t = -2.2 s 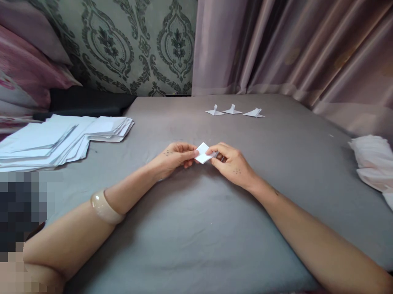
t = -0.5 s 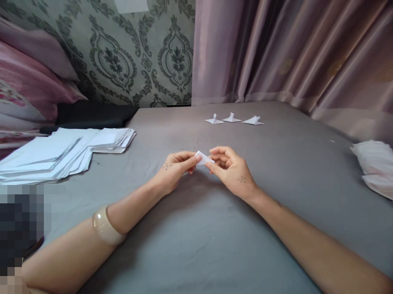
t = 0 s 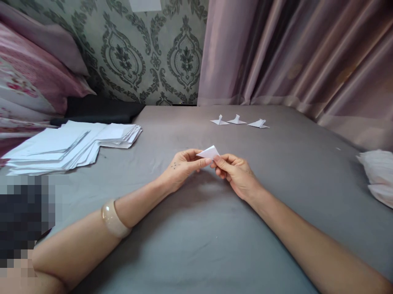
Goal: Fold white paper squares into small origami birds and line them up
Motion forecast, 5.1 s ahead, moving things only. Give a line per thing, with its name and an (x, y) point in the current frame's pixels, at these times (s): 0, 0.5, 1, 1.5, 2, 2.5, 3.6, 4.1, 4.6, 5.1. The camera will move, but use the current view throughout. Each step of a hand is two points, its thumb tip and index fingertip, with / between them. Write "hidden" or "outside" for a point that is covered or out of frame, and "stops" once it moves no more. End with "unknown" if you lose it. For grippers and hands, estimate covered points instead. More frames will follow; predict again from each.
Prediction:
white folded paper square: (209, 154) (206, 155) (208, 155) (207, 159) (208, 159) (207, 162) (209, 161) (210, 161) (210, 159) (208, 164)
left hand: (211, 160)/(211, 159) (203, 152)/(199, 158) (204, 151)/(205, 160) (206, 152)/(206, 162) (205, 151)/(203, 155) (206, 156)/(205, 155) (207, 156)/(209, 156) (210, 166)/(211, 155) stops
right hand: (214, 156)/(214, 164) (208, 161)/(210, 168) (209, 161)/(211, 169) (207, 163)/(210, 166) (207, 164)/(209, 163) (208, 162)/(208, 162) (213, 161)/(210, 160) (212, 162)/(210, 164) (219, 166)/(212, 166) (212, 162)/(216, 158)

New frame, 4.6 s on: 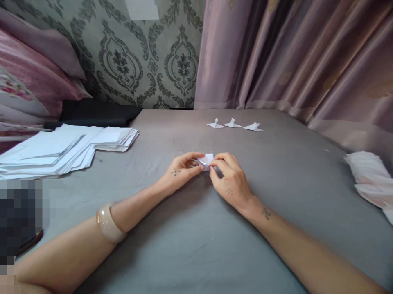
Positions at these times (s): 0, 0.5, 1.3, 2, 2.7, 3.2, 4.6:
white folded paper square: (206, 161) (205, 166) (201, 161) (198, 163) (200, 160) (203, 160) (205, 161)
left hand: (206, 168)/(206, 157) (205, 166)/(208, 157) (198, 155)/(198, 158) (188, 164)/(182, 145) (202, 175)/(198, 177) (200, 170)/(198, 173) (202, 167)/(198, 167)
right hand: (215, 168)/(208, 168) (208, 164)/(212, 161) (210, 161)/(215, 154) (218, 172)/(207, 170) (214, 175)/(211, 171) (215, 171)/(213, 175) (222, 164)/(218, 162)

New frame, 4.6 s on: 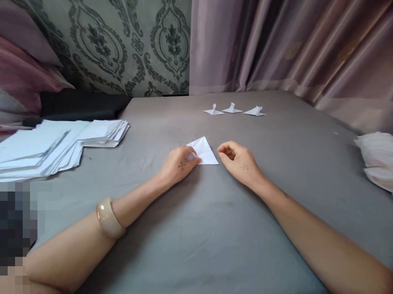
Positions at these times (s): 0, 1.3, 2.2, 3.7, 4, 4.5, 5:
left hand: (200, 159)/(196, 159) (198, 158)/(197, 154) (206, 174)/(208, 169) (201, 166)/(197, 172) (193, 156)/(190, 141) (197, 165)/(198, 168) (200, 159)/(195, 165)
right hand: (222, 155)/(217, 153) (215, 168)/(201, 168) (229, 167)/(220, 171) (214, 162)/(215, 159) (214, 160)/(214, 163) stops

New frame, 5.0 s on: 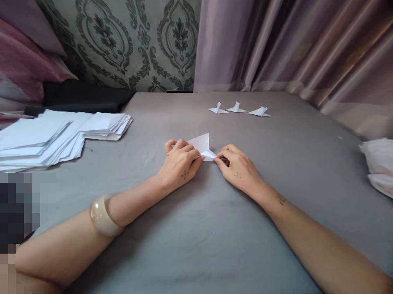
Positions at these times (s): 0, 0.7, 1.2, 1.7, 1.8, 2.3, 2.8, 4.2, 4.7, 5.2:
left hand: (203, 157)/(198, 162) (203, 157)/(197, 161) (203, 158)/(197, 162) (193, 159)/(197, 161) (193, 157)/(199, 159) (205, 159)/(205, 159) (206, 165)/(210, 165) (206, 159)/(210, 155) (201, 150)/(205, 130) (206, 159)/(203, 162)
right hand: (218, 159)/(217, 163) (221, 158)/(222, 160) (219, 162)/(209, 162) (220, 163)/(208, 164) (220, 163)/(207, 164) (220, 164)/(205, 163) (230, 162)/(221, 163) (217, 157)/(218, 153) (223, 152)/(216, 153) (221, 159)/(219, 160)

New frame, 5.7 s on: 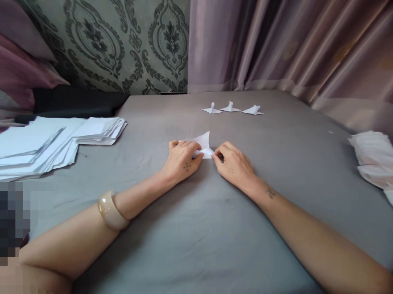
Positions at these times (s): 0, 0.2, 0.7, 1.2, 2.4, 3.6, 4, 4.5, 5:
left hand: (201, 154)/(200, 152) (201, 154)/(200, 154) (194, 160)/(200, 146) (195, 149)/(192, 141) (209, 167)/(212, 161) (195, 155)/(201, 151) (203, 163)/(197, 166) (202, 157)/(196, 163) (194, 160)/(199, 154)
right hand: (216, 156)/(216, 158) (220, 155)/(215, 154) (218, 161)/(207, 162) (218, 163)/(205, 161) (230, 153)/(221, 155) (219, 155)/(213, 159) (214, 161)/(213, 164) (213, 158)/(213, 160) (216, 163)/(206, 166)

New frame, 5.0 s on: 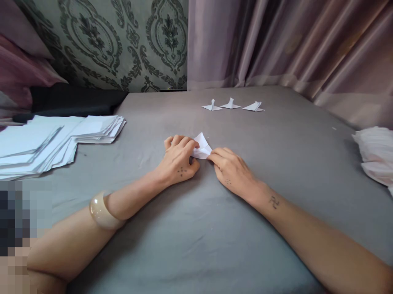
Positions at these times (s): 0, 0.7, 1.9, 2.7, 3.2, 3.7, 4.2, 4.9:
left hand: (194, 158)/(199, 151) (199, 150)/(195, 153) (197, 155)/(203, 153) (199, 163)/(210, 163) (199, 162)/(216, 160) (198, 159)/(208, 161) (195, 159)/(202, 166) (195, 161)/(207, 160)
right hand: (216, 160)/(206, 164) (217, 161)/(205, 162) (217, 162)/(204, 161) (228, 154)/(220, 158) (227, 152)/(219, 157) (217, 153)/(220, 159) (216, 155)/(220, 160) (219, 156)/(220, 160)

